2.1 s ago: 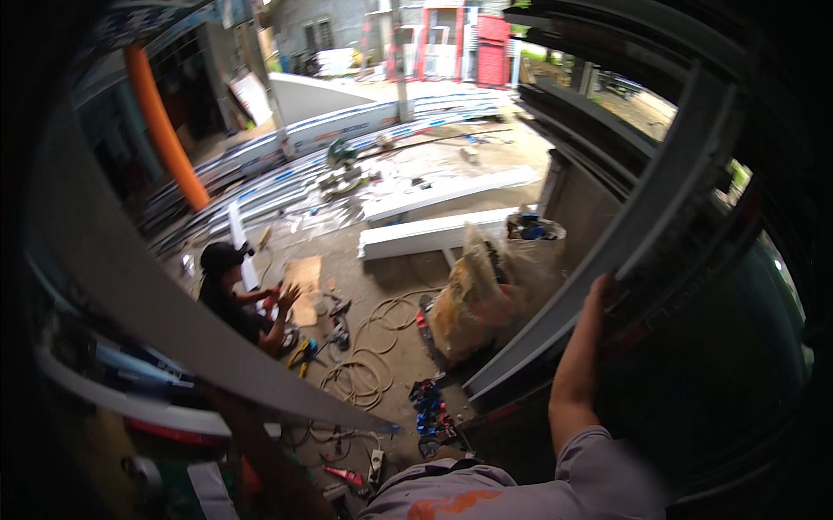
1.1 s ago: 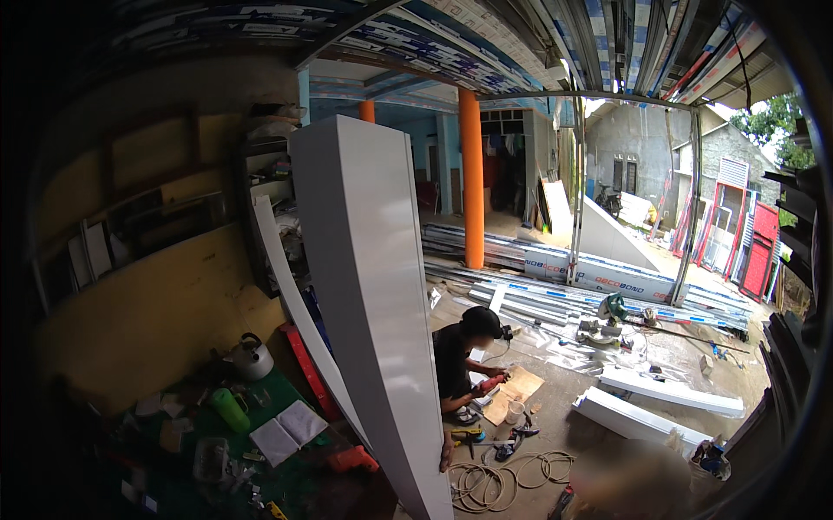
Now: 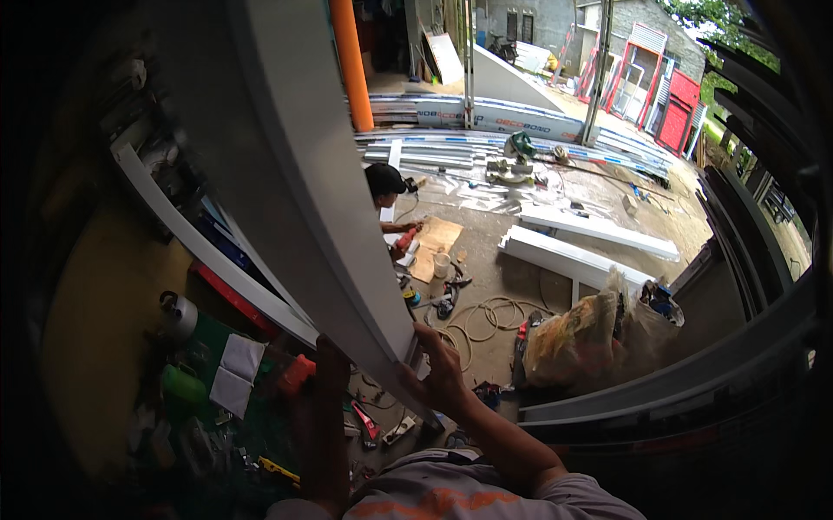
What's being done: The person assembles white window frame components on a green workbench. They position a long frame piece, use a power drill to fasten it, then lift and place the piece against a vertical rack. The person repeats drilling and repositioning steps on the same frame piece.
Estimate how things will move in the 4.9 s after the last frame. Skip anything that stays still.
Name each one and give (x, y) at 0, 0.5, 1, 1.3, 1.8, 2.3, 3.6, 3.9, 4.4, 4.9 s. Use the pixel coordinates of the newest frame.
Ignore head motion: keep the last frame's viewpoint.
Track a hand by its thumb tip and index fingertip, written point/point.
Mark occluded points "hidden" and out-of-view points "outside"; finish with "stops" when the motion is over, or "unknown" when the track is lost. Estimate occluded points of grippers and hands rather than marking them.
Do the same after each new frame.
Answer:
white aluminium channel profile: (312, 247) (284, 413) (295, 453) (310, 474) (300, 505) outside outside outside outside outside
white aluminium channel profile: (349, 247) (311, 391) (315, 448) (324, 466) (300, 489) outside outside outside outside hidden
left hand: (357, 338)/(345, 320) (327, 381)/(342, 373) (315, 421)/(327, 411) (314, 434)/(331, 425) (232, 487)/(246, 476) outside outside outside outside unknown
right hand: (396, 368)/(409, 327) (376, 429)/(379, 382) (388, 452)/(363, 411) (401, 445)/(381, 417) (394, 464)/(374, 445) (406, 476)/(396, 453) outside/(331, 514) outside/(291, 510) outside outside

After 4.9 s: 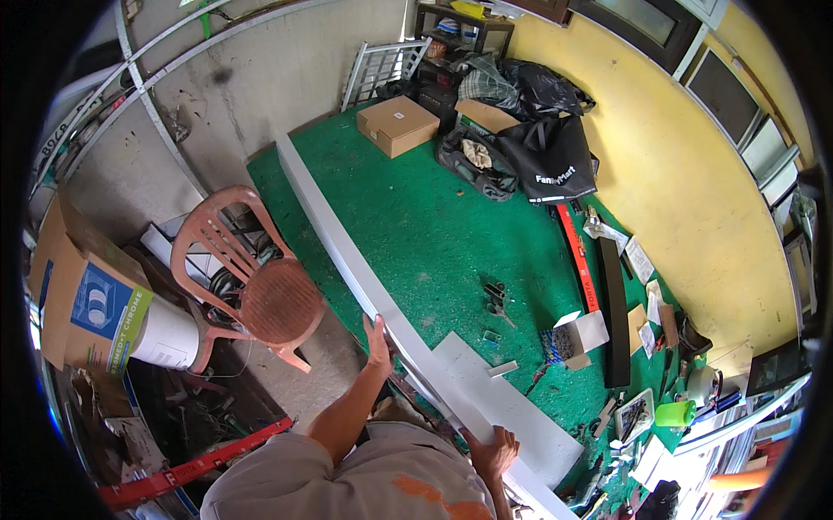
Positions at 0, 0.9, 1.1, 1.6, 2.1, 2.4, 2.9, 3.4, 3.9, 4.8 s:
white aluminium channel profile: (406, 357) (375, 342) (369, 341) (382, 338) (390, 341) (389, 339) (509, 419) stops
white aluminium channel profile: (416, 348) (438, 295) (452, 300) (483, 297) (519, 297) (517, 314) (502, 440) (561, 513) hidden hidden
left hand: (379, 317)/(373, 314) (348, 306)/(365, 307) (349, 303)/(363, 302) (350, 290)/(358, 286) (354, 294)/(353, 297) (348, 282)/(340, 280) (516, 219)/(529, 202) (610, 471)/(640, 465) outside outside
right hand: (461, 434)/(492, 433) (496, 382)/(528, 383) (500, 380)/(532, 383) (530, 392)/(561, 395) (553, 413)/(579, 419) (536, 426)/(564, 431) (515, 481)/(532, 481) outside unknown

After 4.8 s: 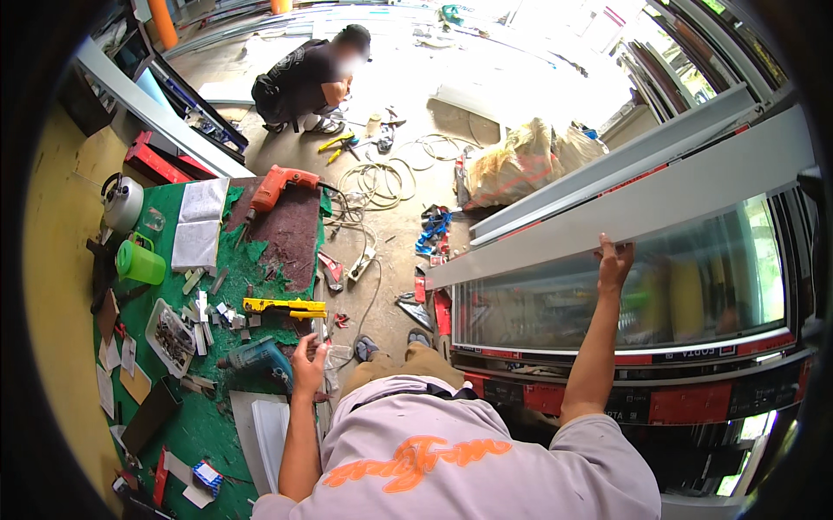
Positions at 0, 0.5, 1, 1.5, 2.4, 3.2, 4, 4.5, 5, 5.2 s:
white aluminium channel profile: (612, 224) (637, 176) (639, 141) (646, 144) (571, 189) (571, 189) hidden hidden hidden hidden
flat white cover strip: (163, 117) (163, 117) (163, 117) (163, 117) (163, 117) (163, 117) (163, 117) (138, 103) stops
left hand: (324, 346)/(318, 336) (337, 339)/(330, 331) (337, 386)/(329, 383) (348, 356)/(341, 356) (363, 415)/(360, 419) (370, 432)/(372, 430) (248, 365)/(258, 368) (202, 343)/(211, 350) (195, 337)/(202, 342) (193, 337)/(200, 343)
right hand: (605, 235)/(615, 227) (624, 189)/(635, 186) (604, 153)/(620, 161) (615, 154)/(633, 170) (468, 221)/(476, 215) (367, 247)/(369, 247) (177, 131)/(190, 114) (159, 133)/(169, 105) stops

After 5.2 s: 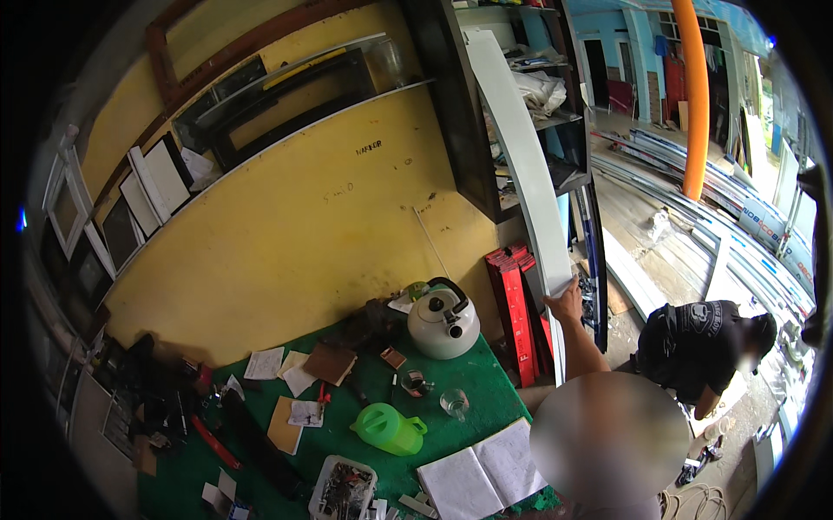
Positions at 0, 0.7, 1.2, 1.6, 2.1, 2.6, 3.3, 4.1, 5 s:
flat white cover strip: (540, 214) (616, 209) (682, 100) (798, 213) hidden outside outside stops
right hand: (542, 300)/(578, 274) (607, 315)/(617, 281) (710, 266)/(696, 268) unknown

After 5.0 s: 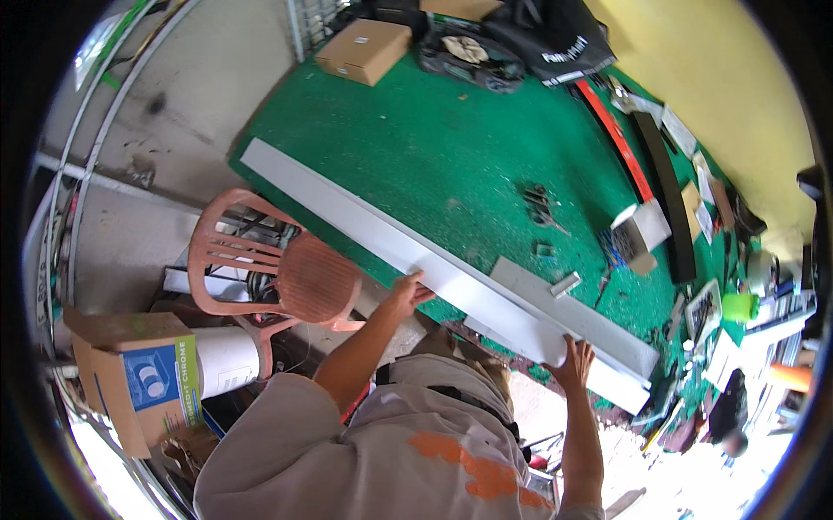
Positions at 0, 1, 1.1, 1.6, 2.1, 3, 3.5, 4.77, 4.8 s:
flat white cover strip: (442, 277) (466, 292) (473, 295) (520, 325) (528, 331) (499, 317) (416, 265) (505, 318) (515, 321)
left hand: (422, 271)/(428, 275) (468, 304)/(474, 267) (465, 304)/(470, 268) (449, 296)/(455, 263) (424, 287)/(435, 253) (460, 294)/(450, 265) (377, 229)/(353, 198) (465, 318)/(482, 273) (481, 329)/(503, 286)
right hand: (543, 367)/(567, 335) (543, 344)/(564, 333) (543, 343)/(565, 331) (579, 362)/(608, 367) (576, 390)/(608, 362) (579, 394)/(609, 369) (583, 402)/(622, 375) (593, 415)/(594, 419) (601, 418)/(600, 422)

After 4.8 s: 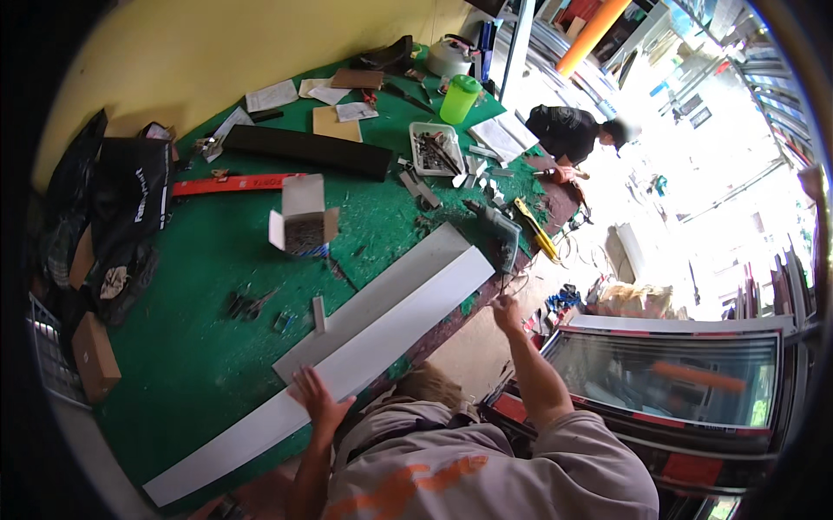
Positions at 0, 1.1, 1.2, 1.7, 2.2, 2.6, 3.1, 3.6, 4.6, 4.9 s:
flat white cover strip: (345, 368) (372, 350) (372, 349) (360, 347) (360, 347) (357, 348) (344, 360) (367, 343) (347, 356) (325, 376)
left hand: (343, 400)/(305, 369) (383, 368)/(361, 326) (382, 367)/(361, 325) (368, 370)/(344, 328) (370, 369)/(344, 325) (370, 369)/(346, 325) (373, 368)/(349, 324) (366, 369)/(343, 326) (371, 370)/(346, 328) (379, 364)/(354, 321)
right hand: (489, 302)/(495, 301) (470, 272)/(473, 269) (469, 271)/(471, 268) (455, 266)/(456, 262) (458, 267)/(457, 261) (466, 263)/(464, 257) (467, 271)/(468, 258) (467, 267)/(488, 250) (439, 299)/(443, 276) (443, 307)/(440, 282)

